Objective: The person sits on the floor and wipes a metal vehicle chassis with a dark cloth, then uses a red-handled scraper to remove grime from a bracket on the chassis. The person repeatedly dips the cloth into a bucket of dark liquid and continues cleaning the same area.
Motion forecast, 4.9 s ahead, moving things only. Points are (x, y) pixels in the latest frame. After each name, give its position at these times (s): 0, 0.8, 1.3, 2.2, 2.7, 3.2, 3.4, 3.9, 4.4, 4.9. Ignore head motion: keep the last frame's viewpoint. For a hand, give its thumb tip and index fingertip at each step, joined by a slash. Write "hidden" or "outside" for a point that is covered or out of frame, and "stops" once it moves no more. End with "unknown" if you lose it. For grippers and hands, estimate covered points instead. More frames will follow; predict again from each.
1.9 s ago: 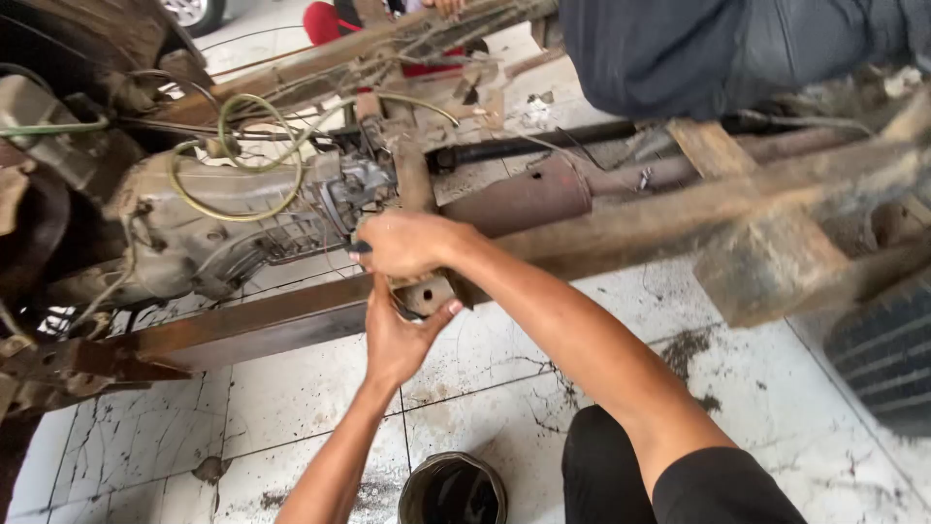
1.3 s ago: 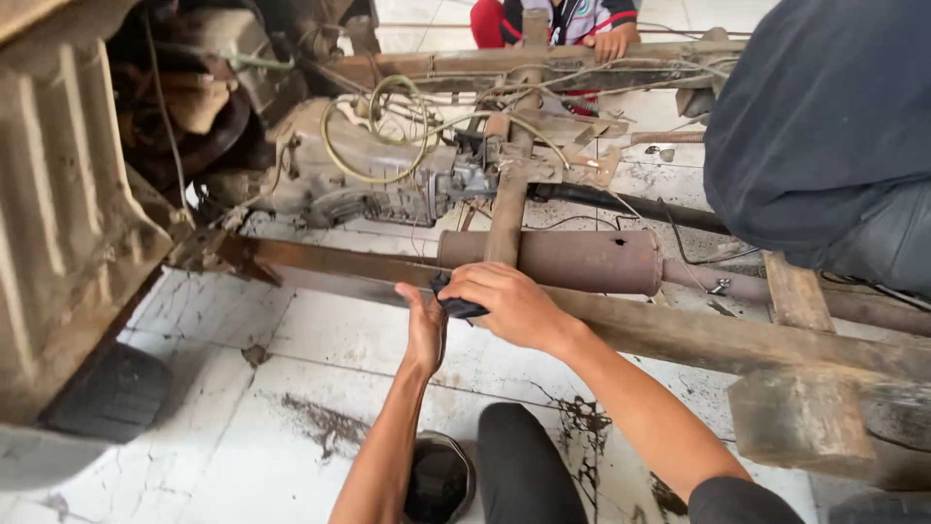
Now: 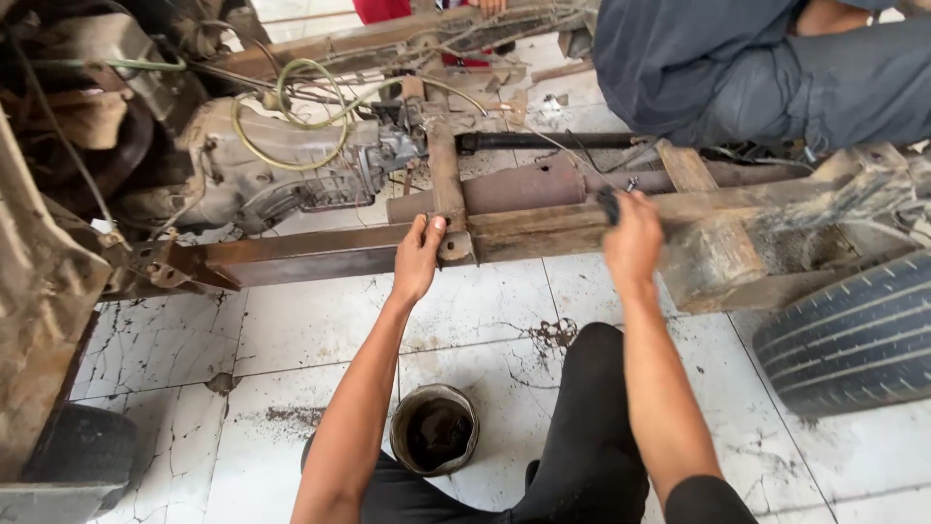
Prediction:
dark cloth: (608, 205) (705, 204) (765, 204) (619, 201) (489, 211) (504, 217) (510, 220) (438, 408) (461, 395) (481, 384)
left hand: (439, 219)/(433, 222) (445, 215)/(431, 214) (444, 215)/(428, 213) (447, 218)/(443, 220) (347, 225)/(340, 225) (341, 226)/(335, 228) (345, 223)/(339, 226) (352, 221)/(342, 228) (356, 219)/(345, 226) (357, 218)/(349, 225)
right hand: (617, 222)/(607, 193) (586, 224)/(568, 197) (773, 224)/(767, 179) (637, 211)/(614, 182) (488, 219)/(466, 205) (479, 210)/(442, 219) (529, 226)/(498, 212) (456, 405)/(436, 401) (483, 402)/(481, 395) (500, 408)/(499, 406)

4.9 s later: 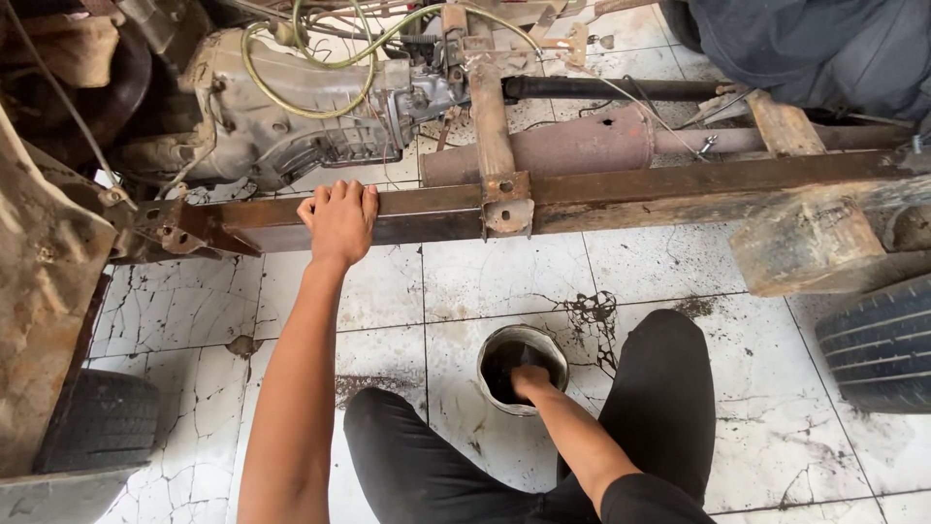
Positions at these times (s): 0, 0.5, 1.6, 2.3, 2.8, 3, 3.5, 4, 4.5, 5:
dark cloth: (502, 364) (517, 352) (722, 242) (777, 189) (730, 228) (808, 190) (768, 204) (691, 234) (618, 212) (628, 216)
left hand: (372, 190)/(362, 198) (373, 187)/(362, 192) (358, 191)/(348, 201) (358, 190)/(349, 201) (351, 192)/(346, 199) (350, 193)/(344, 201) (348, 191)/(342, 199) (346, 188)/(343, 198) (356, 184)/(350, 194) (350, 189)/(343, 201)
right hand: (517, 381)/(516, 379) (510, 350)/(527, 340) (708, 243)/(713, 227) (752, 205)/(802, 190) (728, 218)/(750, 210) (794, 186)/(831, 185) (758, 198)/(789, 196) (719, 221)/(744, 217) (600, 217)/(627, 217) (601, 221)/(614, 205)

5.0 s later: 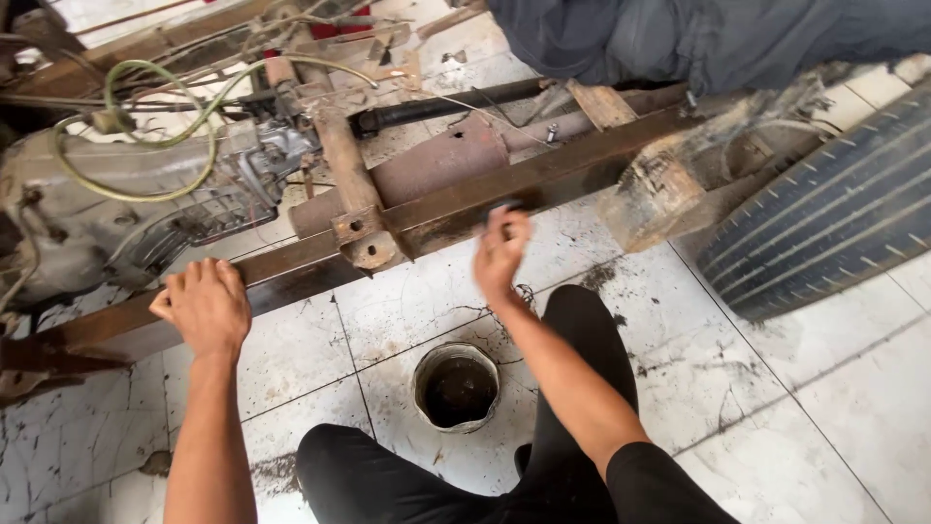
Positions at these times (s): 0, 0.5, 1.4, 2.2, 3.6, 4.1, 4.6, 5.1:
dark cloth: (508, 217) (499, 226) (533, 236) (600, 201) (452, 256) (341, 308) (176, 365) (293, 324)
right hand: (485, 227)/(492, 210) (481, 232)/(486, 222) (517, 224)/(512, 213) (625, 207)/(629, 202) (470, 242)/(454, 234) (362, 269)/(347, 261) (231, 322)/(216, 325) (302, 288)/(282, 285)

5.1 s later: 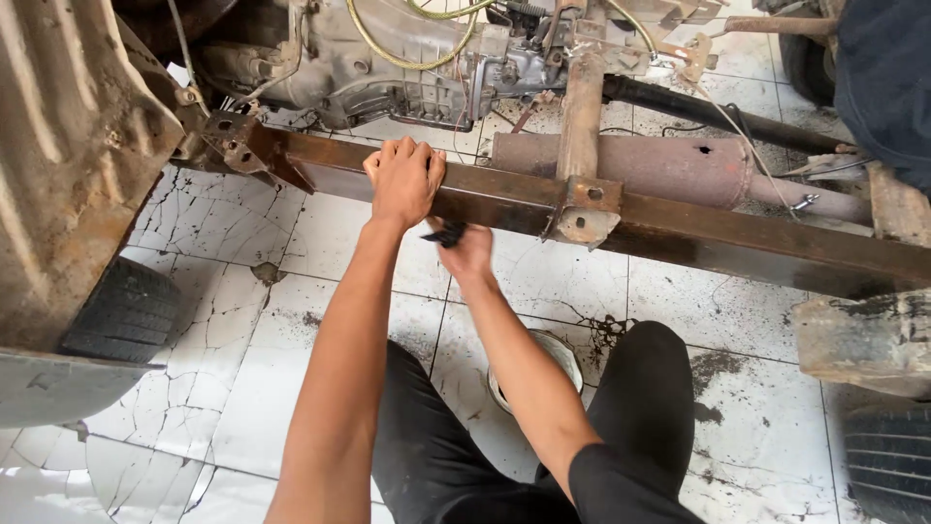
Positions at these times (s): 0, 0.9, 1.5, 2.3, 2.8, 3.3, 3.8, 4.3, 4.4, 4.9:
dark cloth: (447, 233) (351, 207) (573, 280) (825, 255) (625, 298) (567, 344) (536, 369) (540, 378) (542, 377) (555, 376)
left hand: (443, 156)/(431, 162) (438, 149)/(429, 157) (432, 171)/(424, 174) (507, 193)/(483, 192) (514, 185)/(489, 184) (516, 182)/(493, 184) (514, 184)/(490, 184) (517, 179)/(493, 179) (515, 177)/(492, 178) (517, 171)/(492, 170)
right hand: (470, 204)/(456, 192) (396, 170)/(370, 158) (600, 261)/(578, 249) (810, 272)/(808, 240) (635, 316)/(622, 283) (523, 384)/(533, 382) (537, 385)/(552, 383) (546, 367)/(557, 382) (547, 370)/(555, 382) (544, 372)/(548, 384)

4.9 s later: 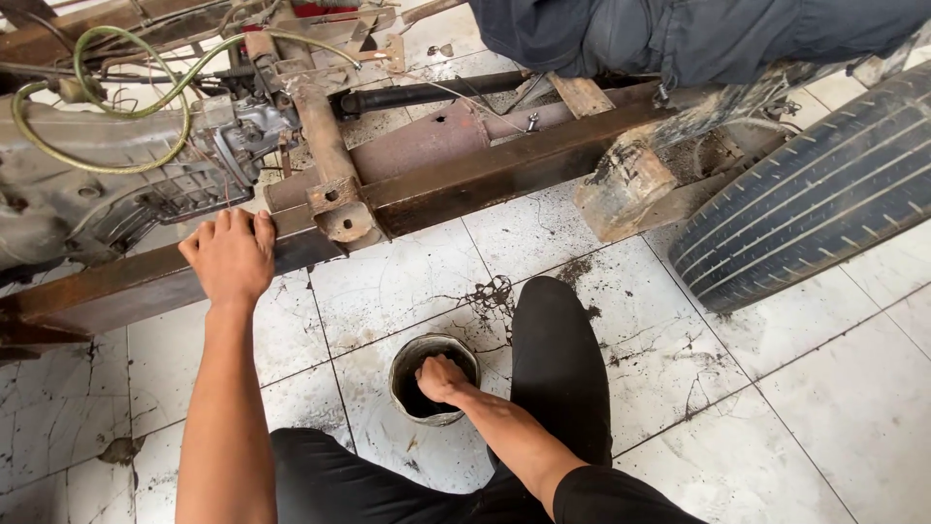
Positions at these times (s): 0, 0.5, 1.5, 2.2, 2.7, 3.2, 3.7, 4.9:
dark cloth: (419, 368) (421, 357) (333, 245) (329, 262) (330, 280) (372, 306) hidden hidden
left hand: (264, 214)/(248, 223) (260, 220)/(249, 232) (255, 221)/(243, 233) (257, 219)/(243, 232) (256, 219)/(244, 232) (260, 218)/(249, 232) (268, 220)/(254, 228) (266, 158)/(288, 175)
right hand: (418, 371)/(430, 380) (416, 370)/(409, 353) (340, 272)/(318, 224) (361, 279)/(321, 230) (335, 296)/(329, 228) (366, 321)/(339, 282) (419, 386)/(419, 363) (420, 400)/(437, 404)

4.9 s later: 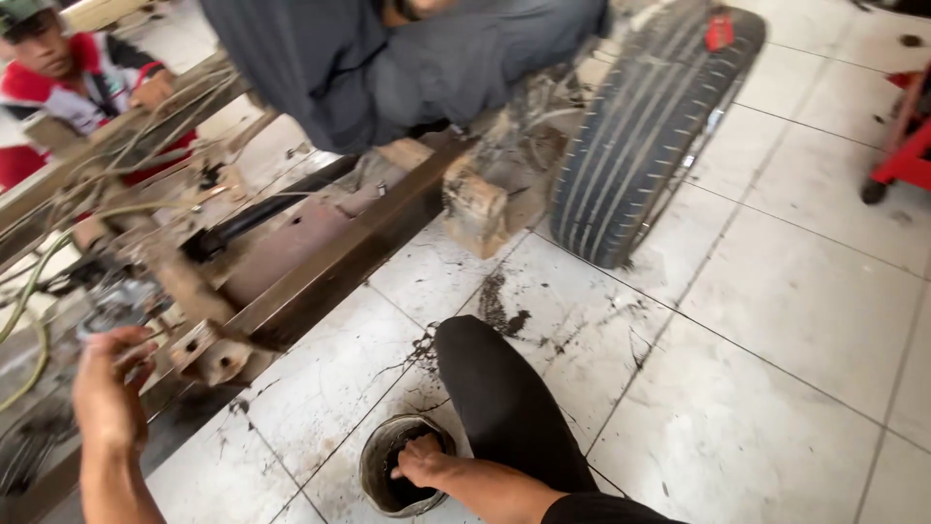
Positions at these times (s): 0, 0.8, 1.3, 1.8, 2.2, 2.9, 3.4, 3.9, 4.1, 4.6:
red-handled scraper: (719, 28) (719, 28) (611, 125) (487, 239) (372, 343) (289, 406) (185, 391) (168, 390) (155, 392) (251, 399)
left hand: (118, 331)/(154, 334) (179, 273)/(214, 302) (202, 270)/(233, 300) (196, 268)/(236, 298) (140, 307)/(207, 311) (167, 347)/(178, 371) (172, 342)/(182, 365) stops
right hand: (402, 478)/(421, 473) (460, 293)/(453, 292) (694, 40)/(722, 16) (662, 130)/(664, 115) (436, 328)/(405, 314) (340, 368)/(332, 351) (256, 365)/(222, 347) (243, 363)/(208, 357) (234, 360)/(200, 357) (302, 374)/(279, 361)

